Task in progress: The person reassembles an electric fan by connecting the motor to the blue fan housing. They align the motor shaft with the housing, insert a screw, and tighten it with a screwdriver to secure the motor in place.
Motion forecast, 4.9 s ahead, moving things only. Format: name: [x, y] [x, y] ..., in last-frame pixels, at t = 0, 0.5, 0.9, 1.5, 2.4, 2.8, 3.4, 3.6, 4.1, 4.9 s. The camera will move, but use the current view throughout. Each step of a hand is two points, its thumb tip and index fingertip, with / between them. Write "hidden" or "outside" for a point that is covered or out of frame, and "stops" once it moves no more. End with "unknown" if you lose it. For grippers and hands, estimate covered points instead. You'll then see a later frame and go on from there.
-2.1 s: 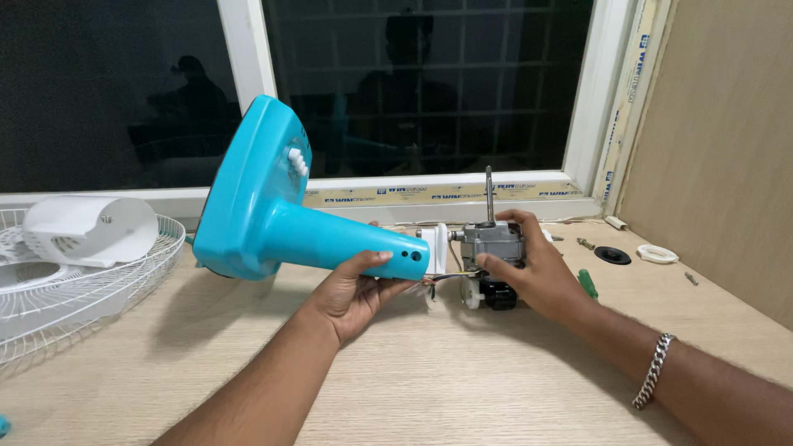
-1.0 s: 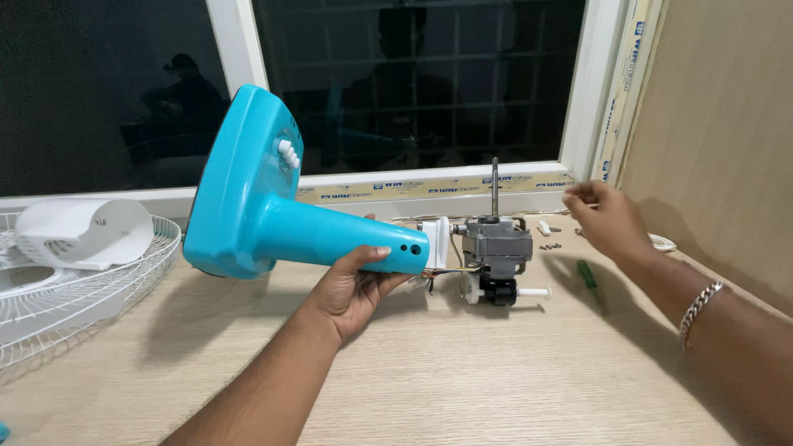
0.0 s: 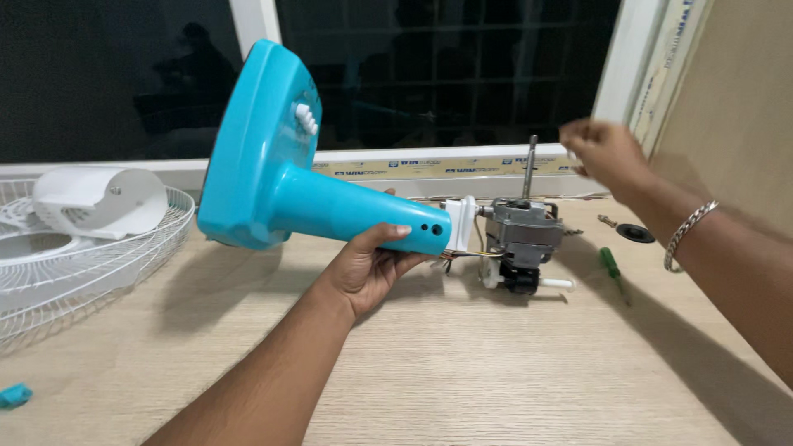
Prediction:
white plastic wing knob: [507, 184] [456, 167] [434, 221] [429, 225] stops
metal bolt: [607, 221] [607, 221] [607, 221] [607, 221] [607, 221] [607, 221] [607, 221] [607, 221] [607, 221] [564, 146]
left hand: [405, 229]/[402, 207] [405, 227]/[394, 195] [405, 225]/[398, 196] [405, 224]/[403, 198] [406, 224]/[406, 196] [406, 224]/[402, 198] [406, 221]/[407, 196] [396, 203]/[409, 198] [402, 217]/[404, 197] [405, 217]/[416, 208]
right hand: [564, 139]/[561, 135] [453, 193]/[441, 148] [435, 247]/[424, 204] [423, 251]/[418, 209] [431, 254]/[445, 198] [438, 224]/[463, 239] [446, 212]/[465, 223] [442, 241]/[471, 254] [581, 143]/[593, 143] [603, 221]/[608, 221]

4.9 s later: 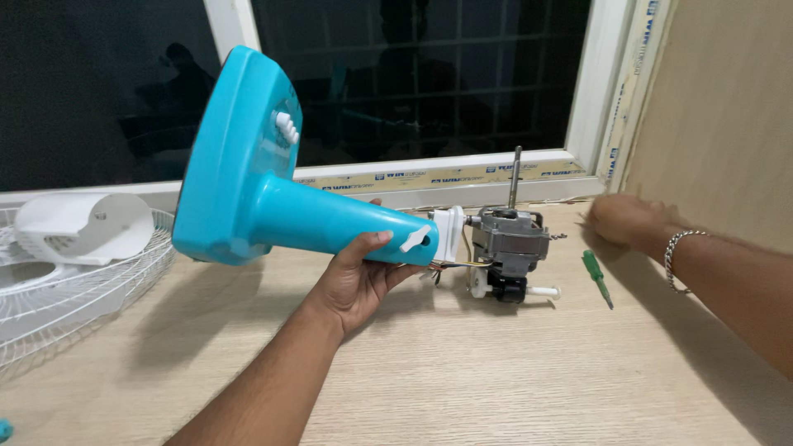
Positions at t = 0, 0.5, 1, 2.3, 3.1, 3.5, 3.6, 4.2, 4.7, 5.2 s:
metal bolt: [542, 154] [514, 113] [466, 290] [455, 326] [466, 320] [468, 318] [469, 319] [475, 323] [484, 323] hidden
small metal nut: hidden hidden [462, 289] [453, 326] [461, 322] [462, 319] [463, 320] [466, 324] hidden hidden
left hand: [391, 232]/[403, 222] [388, 233]/[388, 209] [391, 229]/[398, 216] [389, 232]/[391, 211] [390, 233]/[397, 215] [390, 230]/[392, 214] [390, 232]/[400, 216] [387, 234]/[378, 206] [389, 232]/[395, 221] [390, 231]/[402, 218]
right hand: [587, 226]/[591, 225] [537, 115]/[518, 142] [470, 301]/[473, 305] [458, 338]/[482, 336] [468, 332]/[491, 332] [468, 332]/[492, 329] [466, 332]/[497, 335] [468, 341]/[507, 341] [466, 337]/[499, 342] [466, 333]/[498, 341]

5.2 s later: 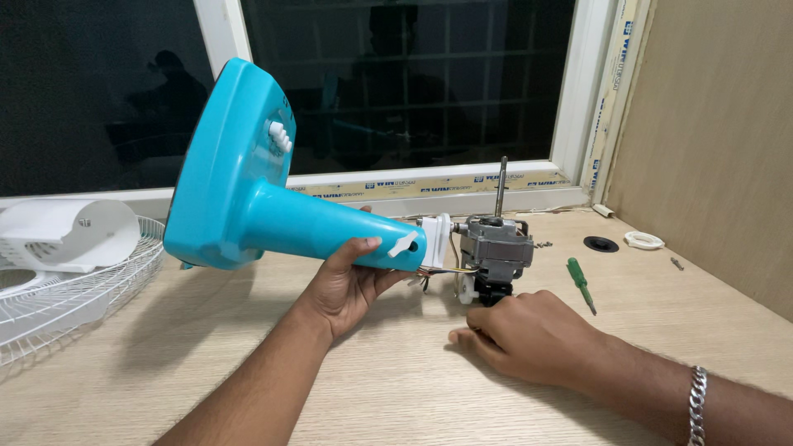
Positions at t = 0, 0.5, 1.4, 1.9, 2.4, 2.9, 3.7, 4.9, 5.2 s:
metal bolt: hidden hidden hidden hidden [479, 329] [464, 299] [427, 201] [415, 247] [415, 247]
left hand: [380, 239]/[392, 226] [378, 241]/[374, 222] [380, 240]/[373, 219] [379, 240]/[393, 227] [381, 240]/[393, 226] [381, 239]/[382, 225] [380, 241]/[378, 216] stops
right hand: [455, 340]/[486, 347] [454, 339]/[485, 343] [456, 338]/[488, 347] [458, 342]/[491, 345] [458, 343]/[493, 347] [462, 320]/[480, 320] [430, 227]/[441, 224] [422, 259]/[422, 250] [418, 259]/[415, 250]

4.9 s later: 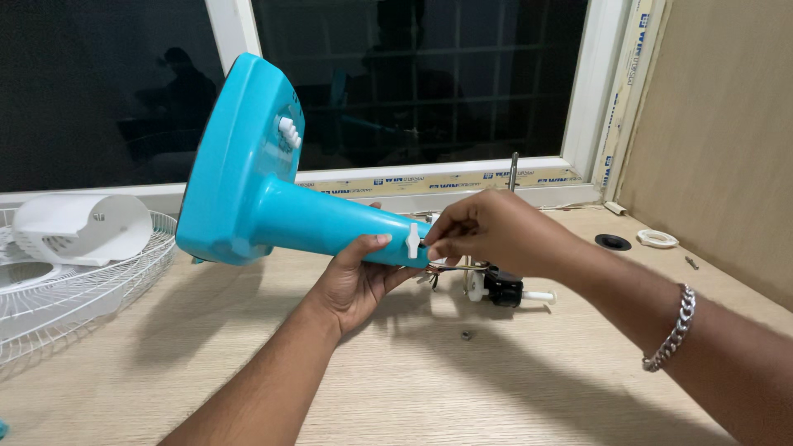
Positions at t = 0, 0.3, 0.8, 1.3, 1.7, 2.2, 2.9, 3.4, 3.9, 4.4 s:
blue fan base housing: [274, 195] [276, 193] [276, 191] [274, 194] [286, 200] [301, 209] [281, 208] [275, 214] [272, 213] [309, 200]
metal fan motor with shaft: [502, 282] [502, 282] [502, 282] [502, 282] [506, 245] [505, 243] [491, 245] [486, 248] [480, 255] [477, 247]
white plastic wing knob: [413, 240] [411, 238] [417, 241] [413, 242] [412, 230] [408, 211] [399, 216] [389, 227] [385, 231] [387, 246]
metal bolt: [425, 243] [425, 243] [424, 243] [423, 243] [422, 234] [420, 218] [412, 218] hidden hidden hidden
left hand: [390, 237]/[388, 217] [389, 238]/[384, 214] [391, 239]/[384, 210] [390, 243]/[382, 207] [388, 231]/[386, 220] [379, 219]/[381, 228] [389, 210]/[386, 215] [403, 234]/[369, 232] [401, 232]/[378, 227] [403, 249]/[397, 244]
right hand: [432, 256]/[432, 246] [428, 255]/[425, 246] [432, 248]/[440, 226] [456, 204]/[494, 149] [489, 182]/[493, 195] [495, 175]/[496, 187] [482, 198]/[503, 195] [475, 204]/[498, 200] [468, 218]/[492, 209] [457, 250]/[474, 251]

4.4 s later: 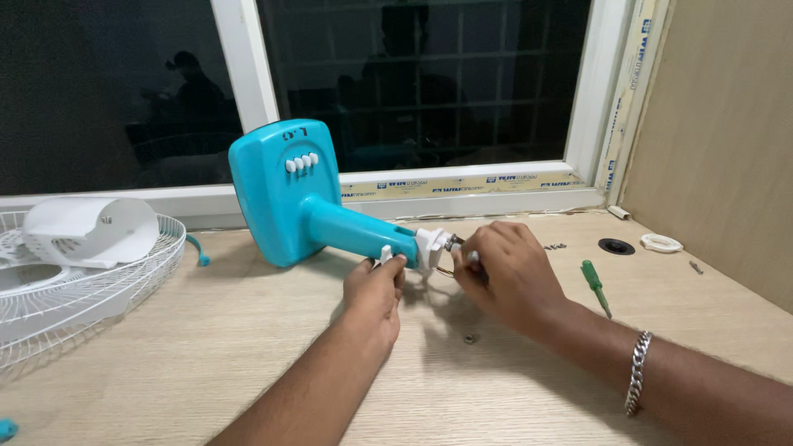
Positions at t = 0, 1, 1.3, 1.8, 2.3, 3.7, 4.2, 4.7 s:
blue fan base housing: [307, 209] [269, 240] [260, 244] [240, 251] [237, 250] [248, 238] [254, 250] [258, 245]
metal fan motor with shaft: [471, 259] [468, 270] [468, 259] [505, 293] stops
metal bolt: hidden hidden hidden [400, 229] [400, 228] [412, 243] [426, 244] hidden
small metal nut: [470, 338] [470, 338] [470, 338] [470, 338] [477, 347] hidden [432, 233] [428, 241]
left hand: [401, 257]/[395, 252] [395, 233]/[396, 251] [395, 236]/[396, 248] [390, 228]/[373, 233] [366, 227]/[363, 236] [374, 237]/[385, 244] [389, 243]/[396, 250] [393, 242]/[394, 248]
right hand: [454, 259]/[471, 260] [435, 326]/[460, 321] [467, 354]/[459, 319] [481, 348]/[489, 336] [492, 353]/[476, 347] [433, 246]/[422, 230] [440, 241]/[431, 226] [437, 252]/[432, 236]

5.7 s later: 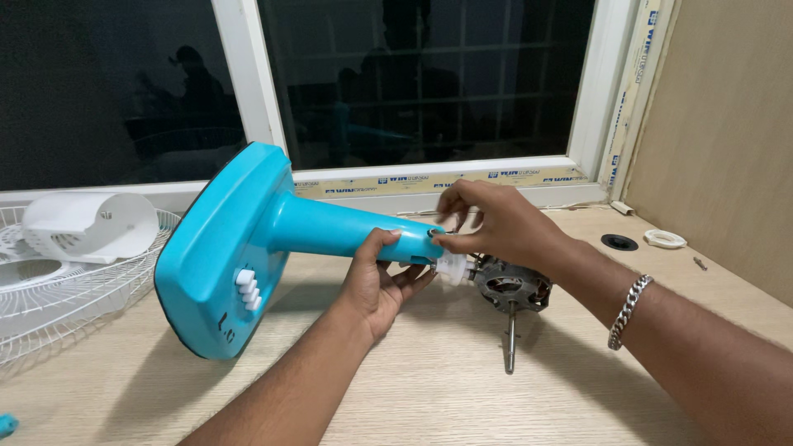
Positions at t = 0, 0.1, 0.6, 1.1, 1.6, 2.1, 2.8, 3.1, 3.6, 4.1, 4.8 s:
blue fan base housing: [260, 238] [259, 237] [258, 237] [259, 242] [254, 232] [257, 222] stops
left hand: [399, 234]/[391, 241] [399, 234]/[392, 241] [398, 235]/[390, 241] [400, 232]/[404, 234] [394, 235]/[405, 234] [388, 236]/[404, 240] stops
right hand: [439, 247]/[443, 214] [437, 251]/[435, 213] [437, 248]/[442, 220] [434, 241]/[441, 227] [437, 247]/[448, 238] [435, 251]/[441, 241] [430, 248]/[437, 241] [436, 245]/[421, 235] [427, 250]/[437, 242] [430, 248]/[431, 236] [429, 249]/[442, 243]

